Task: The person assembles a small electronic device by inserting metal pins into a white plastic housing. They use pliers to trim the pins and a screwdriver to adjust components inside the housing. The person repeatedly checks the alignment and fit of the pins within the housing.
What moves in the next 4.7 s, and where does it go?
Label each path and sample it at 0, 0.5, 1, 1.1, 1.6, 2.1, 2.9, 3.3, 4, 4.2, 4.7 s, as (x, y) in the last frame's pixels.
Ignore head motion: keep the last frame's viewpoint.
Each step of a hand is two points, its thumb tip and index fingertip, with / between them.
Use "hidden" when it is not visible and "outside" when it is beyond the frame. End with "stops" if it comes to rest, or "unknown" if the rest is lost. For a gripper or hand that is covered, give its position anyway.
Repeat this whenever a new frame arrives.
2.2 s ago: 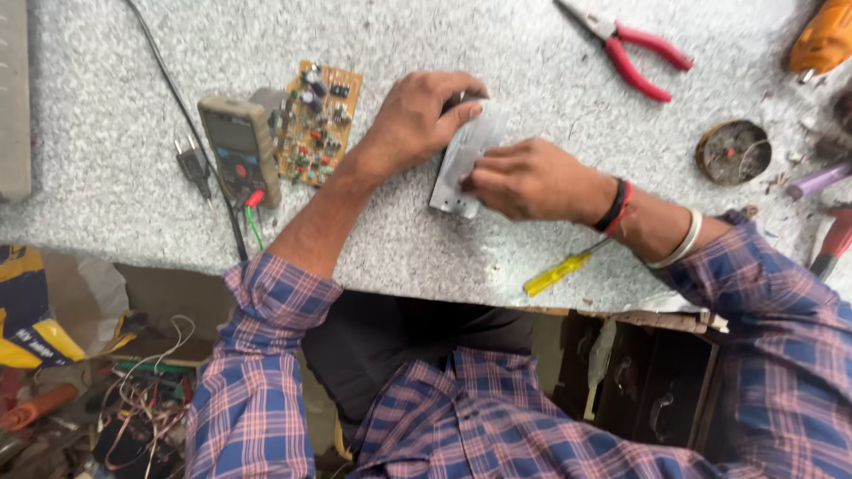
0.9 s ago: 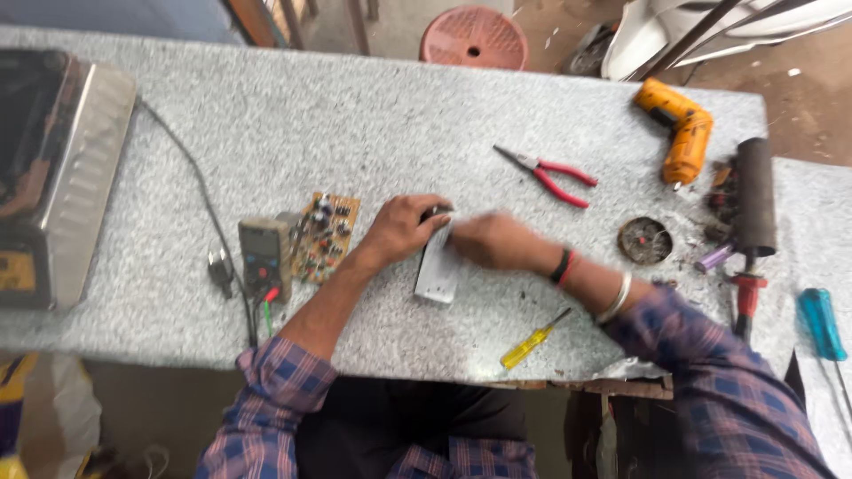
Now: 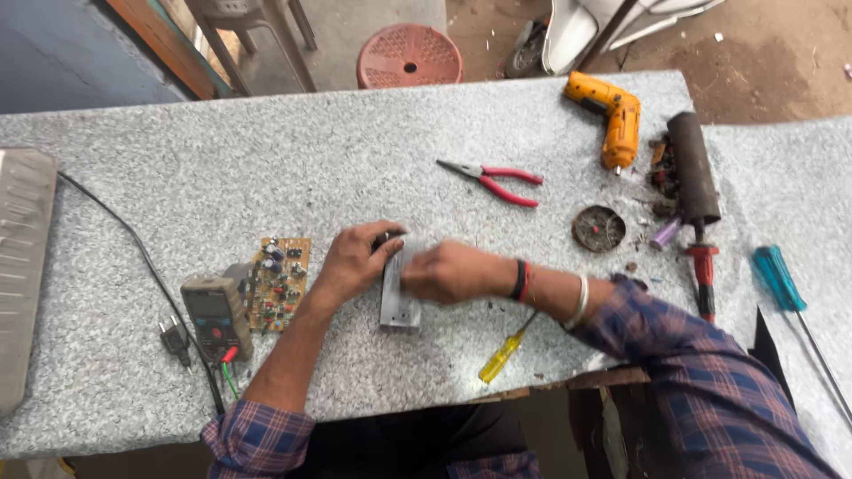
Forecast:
left hand: (403, 242)/(403, 228) (404, 243)/(404, 230) (404, 242)/(402, 230) (405, 241)/(403, 229) (399, 239)/(404, 215) (402, 239)/(401, 229) (405, 250)/(401, 237) (401, 252)/(391, 247) (402, 259)/(389, 255) stops
right hand: (418, 277)/(422, 272) (415, 271)/(404, 260) (414, 274)/(410, 263) (416, 270)/(413, 259) (411, 244)/(406, 229) (408, 246)/(396, 222) (407, 242)/(405, 233) (404, 243)/(404, 237) (410, 246)/(406, 238) (411, 249)/(408, 239) (410, 255)/(409, 246)

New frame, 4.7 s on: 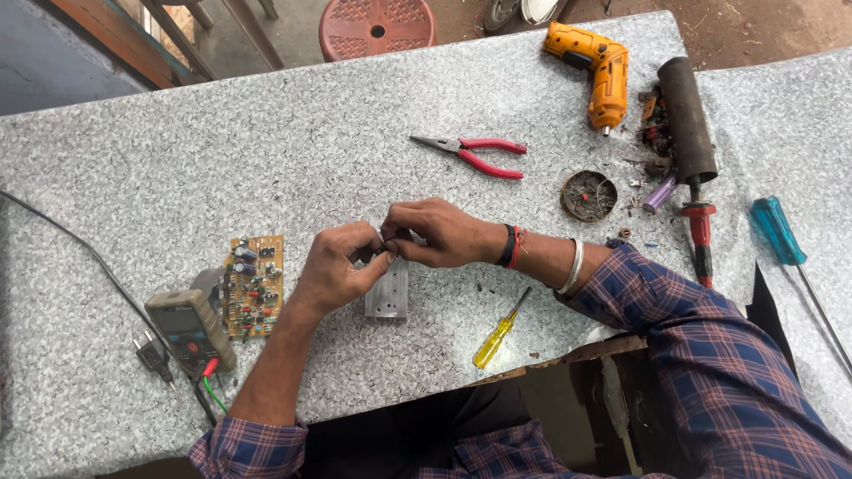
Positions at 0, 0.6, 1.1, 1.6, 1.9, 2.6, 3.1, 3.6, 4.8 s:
small black component with metal pins: (379, 245) (377, 237) (382, 230) (382, 225) (379, 227) (373, 237) (372, 239) (370, 238) (376, 230)
left hand: (390, 259)/(376, 255) (387, 243)/(374, 244) (381, 233)/(380, 233) (379, 231)/(375, 225) (374, 230)/(374, 226) (368, 234)/(368, 233) (365, 236)/(364, 236) (364, 233)/(361, 238) (372, 232)/(370, 231)
right hand: (395, 248)/(392, 239) (389, 251)/(374, 220) (392, 244)/(378, 216) (394, 234)/(384, 223) (395, 235)/(383, 224) stops

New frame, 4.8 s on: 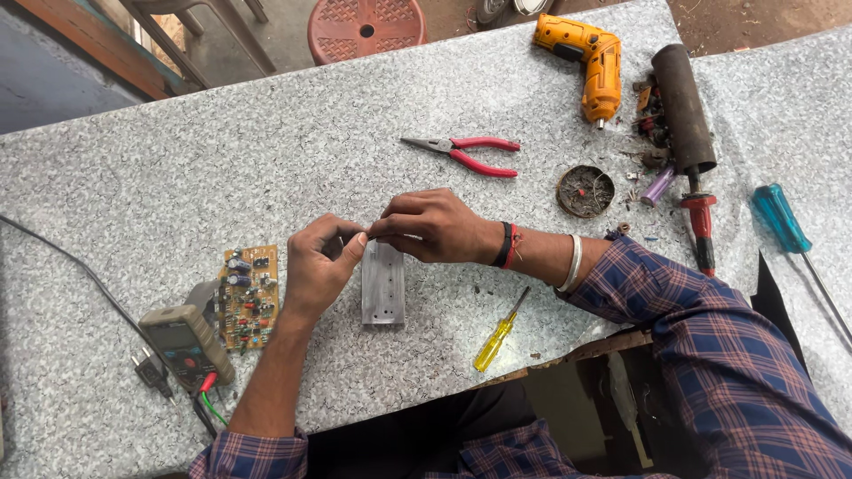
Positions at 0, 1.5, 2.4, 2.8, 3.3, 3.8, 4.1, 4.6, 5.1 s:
left hand: (366, 236)/(364, 236) (373, 240)/(368, 239) (381, 251)/(370, 247) (379, 244)/(373, 244) (379, 242)/(372, 239) (387, 255)/(377, 240) (379, 242)/(372, 231) (381, 235)/(371, 235) (376, 243)/(379, 229)

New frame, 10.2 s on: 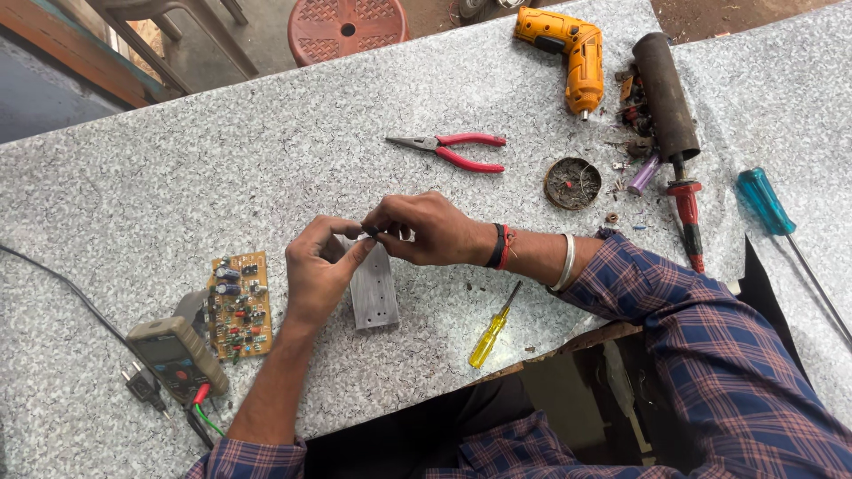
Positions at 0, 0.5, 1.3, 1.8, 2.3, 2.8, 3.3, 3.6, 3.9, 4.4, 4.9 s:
small black component with metal pins: (370, 230) (368, 238) (361, 241) (367, 238) (361, 244) (363, 258) (367, 253) (364, 243) (357, 245) (368, 273) (363, 246)
left hand: (371, 243)/(361, 230) (364, 248)/(360, 242) (362, 250)/(356, 240) (363, 251)/(360, 235) (355, 252)/(351, 244) (357, 270)/(356, 265) (360, 264)/(356, 260) (360, 251)/(352, 253) (359, 247)/(348, 254) (360, 282)/(356, 277) (361, 250)/(355, 251)
right hand: (380, 240)/(371, 223) (380, 250)/(367, 235) (378, 253)/(363, 235) (381, 250)/(367, 230) (376, 255)/(363, 238) (377, 270)/(366, 255) (380, 265)/(377, 257) (374, 257)/(371, 241) (366, 256)/(370, 240) (382, 279)/(370, 271) (377, 258)/(373, 243)

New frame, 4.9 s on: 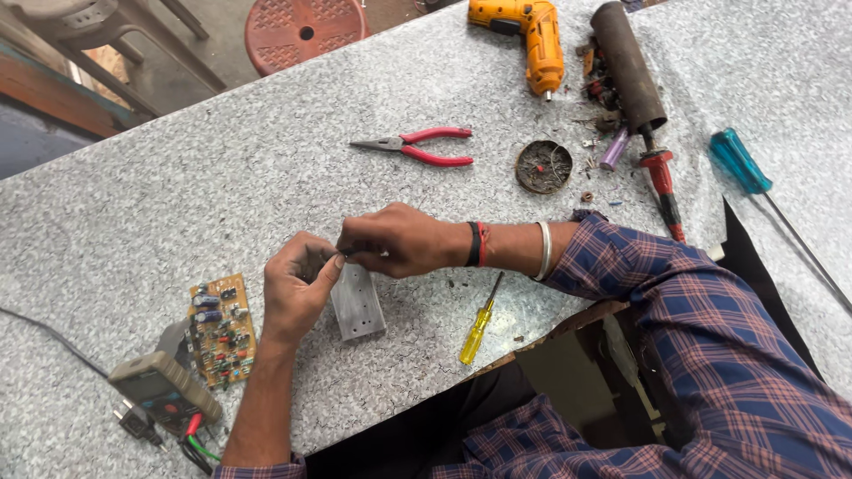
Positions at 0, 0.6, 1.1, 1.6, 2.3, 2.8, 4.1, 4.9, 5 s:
small black component with metal pins: (342, 253) (345, 252) (337, 259) (332, 260) (330, 246) (335, 247) (352, 217) (350, 234) (351, 234)
left hand: (342, 257)/(336, 258) (344, 255)/(336, 256) (334, 264)/(329, 265) (328, 257)/(332, 265) (327, 254)/(324, 255) (331, 259)/(321, 250) (353, 245)/(340, 234) stops
right hand: (356, 264)/(351, 250) (357, 261)/(352, 247) (353, 267)/(346, 255) (349, 270)/(343, 256) (348, 257)/(329, 243) (348, 250)/(329, 233) (354, 211)/(348, 211) (359, 232)/(351, 223) (358, 234)/(350, 225)

